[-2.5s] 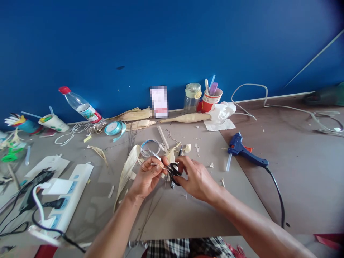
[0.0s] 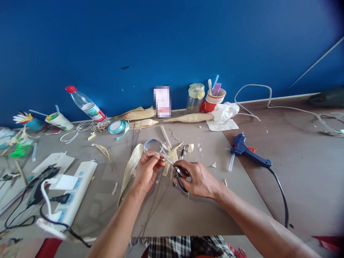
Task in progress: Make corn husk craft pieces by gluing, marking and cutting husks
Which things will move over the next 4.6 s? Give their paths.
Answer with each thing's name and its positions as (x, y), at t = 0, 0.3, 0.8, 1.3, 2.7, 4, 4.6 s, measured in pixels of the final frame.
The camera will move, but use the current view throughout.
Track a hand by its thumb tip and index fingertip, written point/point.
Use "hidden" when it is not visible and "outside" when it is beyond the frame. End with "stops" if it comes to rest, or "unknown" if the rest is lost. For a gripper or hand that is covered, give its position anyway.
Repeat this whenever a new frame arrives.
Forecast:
right hand: (179, 178)/(173, 170) (178, 178)/(173, 169) (180, 176)/(174, 169) (181, 177)/(175, 170) (182, 176)/(173, 172) (180, 170)/(177, 167) (181, 177)/(174, 171)

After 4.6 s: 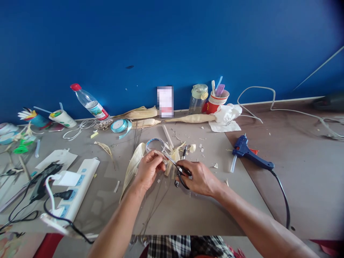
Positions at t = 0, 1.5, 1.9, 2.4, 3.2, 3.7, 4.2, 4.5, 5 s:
black-handled scissors: (177, 166) (184, 163) (190, 153) (187, 154) (188, 155) (183, 161) (183, 159) (183, 161) (192, 152)
small corn husk strip: (164, 160) (165, 161) (170, 163) (178, 165) (178, 162) (171, 157) (179, 167) (179, 168) (177, 160)
left hand: (164, 157)/(163, 160) (165, 157)/(163, 160) (173, 163)/(169, 164) (177, 167)/(175, 170) (178, 164)/(174, 169) (172, 160)/(169, 164) (180, 168)/(176, 172) (180, 169)/(177, 172) (181, 168)/(180, 167)
right hand: (183, 177)/(176, 170) (181, 170)/(179, 165) (183, 162)/(183, 151) (180, 165)/(183, 152) (180, 165)/(184, 153) (179, 169)/(178, 158) (182, 169)/(182, 154) (183, 171)/(181, 153) (184, 160)/(191, 150)

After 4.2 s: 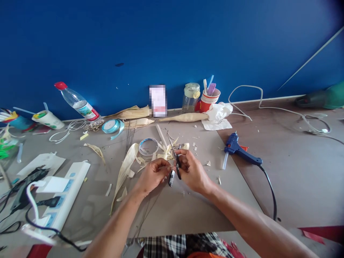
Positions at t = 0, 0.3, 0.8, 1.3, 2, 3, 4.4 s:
black-handled scissors: (176, 159) (176, 160) (185, 152) (180, 158) (171, 166) stops
small corn husk strip: (173, 167) (172, 167) (170, 161) (158, 160) (157, 160) (155, 159) (154, 158)
left hand: (173, 168)/(169, 172) (173, 168)/(170, 172) (173, 168)/(173, 167) (166, 161)/(163, 164) (160, 158)/(157, 161) (161, 160)/(159, 158) (159, 158)/(156, 158)
right hand: (176, 168)/(175, 154) (176, 171)/(174, 153) (177, 160)/(184, 150) (174, 167)/(177, 154) (175, 175)/(170, 166) stops

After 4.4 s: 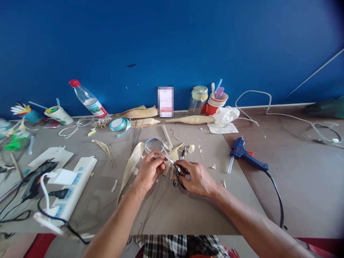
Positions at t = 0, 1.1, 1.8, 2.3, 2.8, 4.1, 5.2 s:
black-handled scissors: (176, 166) (177, 165) (178, 163) (182, 159) (183, 157) (181, 159) (173, 167)
small corn husk strip: (161, 157) (161, 158) (162, 157) (173, 163) (176, 163) (178, 167) (161, 156)
left hand: (166, 158)/(162, 157) (168, 158)/(165, 157) (168, 159)/(162, 157) (176, 164)/(171, 164) (174, 160)/(172, 162) (174, 168)/(178, 171) (162, 154)/(160, 157)
right hand: (180, 176)/(174, 168) (181, 174)/(175, 166) (181, 172)/(177, 163) (178, 169)/(177, 155) (182, 166)/(181, 155) (185, 169)/(179, 157) (178, 178)/(172, 167)

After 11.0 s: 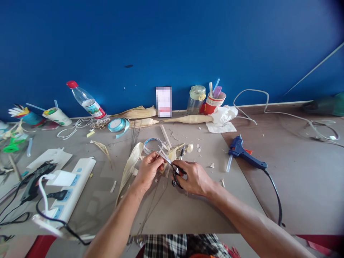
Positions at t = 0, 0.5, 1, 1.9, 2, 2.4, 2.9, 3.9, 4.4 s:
black-handled scissors: (173, 166) (173, 166) (173, 166) (172, 166) (172, 166) (186, 153) (177, 167) (174, 168) (174, 167)
right hand: (179, 176)/(172, 167) (180, 176)/(172, 169) (180, 176)/(172, 169) (180, 175)/(172, 168) (180, 175)/(172, 168) (184, 161)/(184, 157) (180, 175)/(174, 168) (179, 177)/(173, 172) (180, 176)/(173, 170)

